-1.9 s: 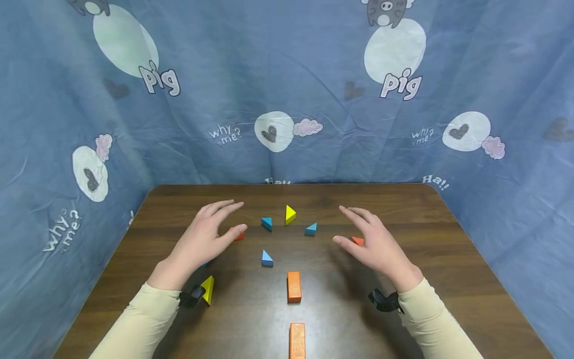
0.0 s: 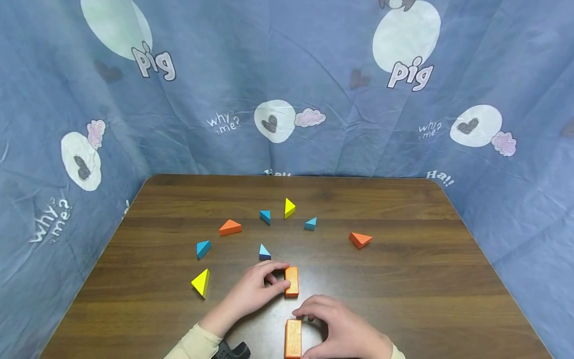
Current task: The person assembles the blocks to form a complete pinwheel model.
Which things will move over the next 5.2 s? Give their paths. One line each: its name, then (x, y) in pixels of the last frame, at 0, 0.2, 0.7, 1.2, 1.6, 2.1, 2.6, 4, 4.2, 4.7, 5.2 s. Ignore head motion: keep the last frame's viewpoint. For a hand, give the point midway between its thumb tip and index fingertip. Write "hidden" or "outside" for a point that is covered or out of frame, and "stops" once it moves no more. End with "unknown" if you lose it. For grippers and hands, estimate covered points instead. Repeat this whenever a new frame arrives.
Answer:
orange rectangular block: (293, 338) (293, 337) (293, 330) (293, 319) (293, 314) stops
left hand: (283, 273) (283, 273) (283, 273) (283, 274) (283, 274) (283, 274) (283, 274) (283, 290) stops
right hand: (289, 334) (288, 334) (287, 328) (288, 318) (288, 314) (289, 311) (289, 309) (289, 306) (290, 306) (297, 294) (288, 248)

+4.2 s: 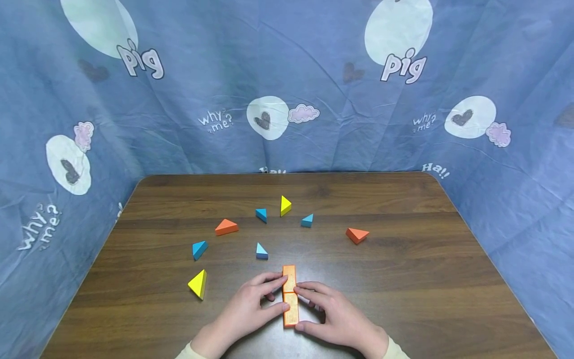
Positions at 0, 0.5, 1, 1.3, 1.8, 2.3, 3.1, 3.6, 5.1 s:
small blue triangular block: (261, 251) (261, 251) (261, 251) (261, 251) (261, 251) (261, 251) (262, 253) (263, 253) (291, 256)
right hand: (287, 305) (294, 292) (284, 246) (270, 243) (264, 245) (258, 248) (254, 251) (255, 251) (283, 256)

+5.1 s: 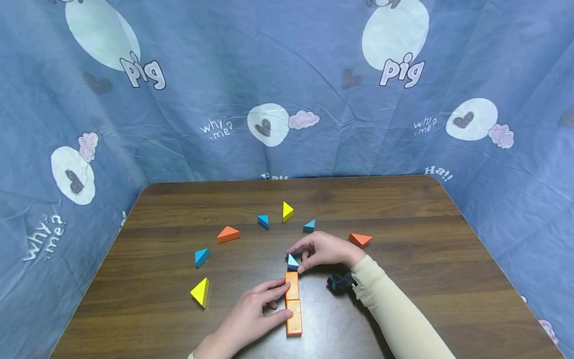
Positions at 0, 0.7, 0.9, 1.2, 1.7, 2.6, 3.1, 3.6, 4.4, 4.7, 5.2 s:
right hand: (284, 262) (284, 268) (285, 268) (287, 269) (288, 272) (291, 271) (320, 248) (363, 234) (355, 240) stops

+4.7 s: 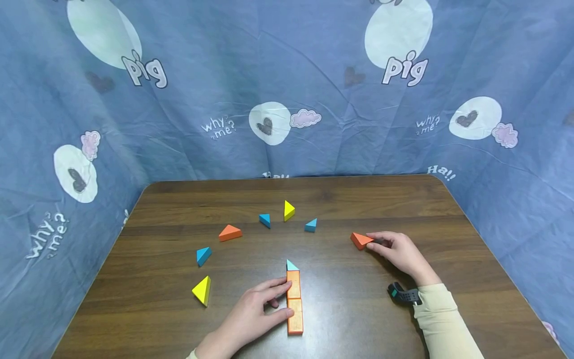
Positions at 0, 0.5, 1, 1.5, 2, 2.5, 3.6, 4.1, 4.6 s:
red-orange triangular block: (361, 240) (361, 241) (358, 240) (343, 242) (327, 244) (313, 249) (299, 260) stops
right hand: (357, 240) (357, 242) (355, 241) (340, 242) (324, 244) (309, 248) (298, 259) stops

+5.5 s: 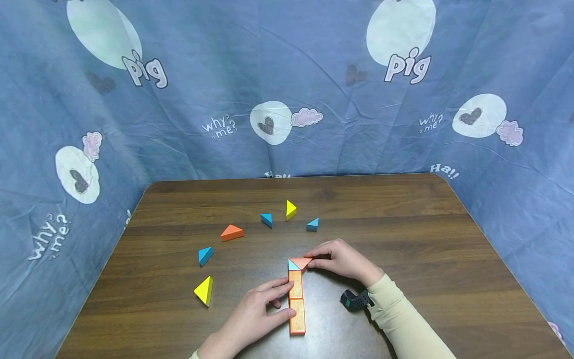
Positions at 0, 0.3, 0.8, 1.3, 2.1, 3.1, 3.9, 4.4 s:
small blue triangular block: (313, 224) (313, 224) (313, 224) (313, 224) (312, 226) (312, 227) (303, 238) (296, 247)

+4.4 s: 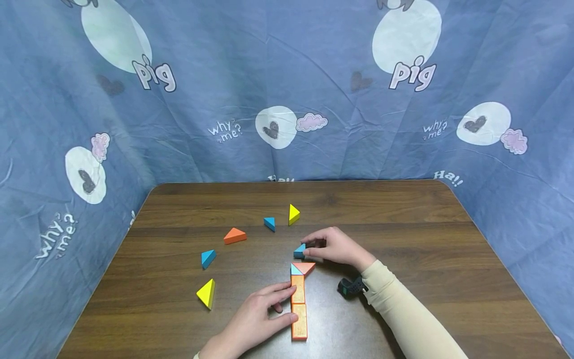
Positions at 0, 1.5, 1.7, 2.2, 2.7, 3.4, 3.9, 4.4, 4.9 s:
right hand: (294, 247) (291, 249) (291, 250) (291, 252) (291, 253) (295, 236) (295, 220) (292, 213) (288, 209)

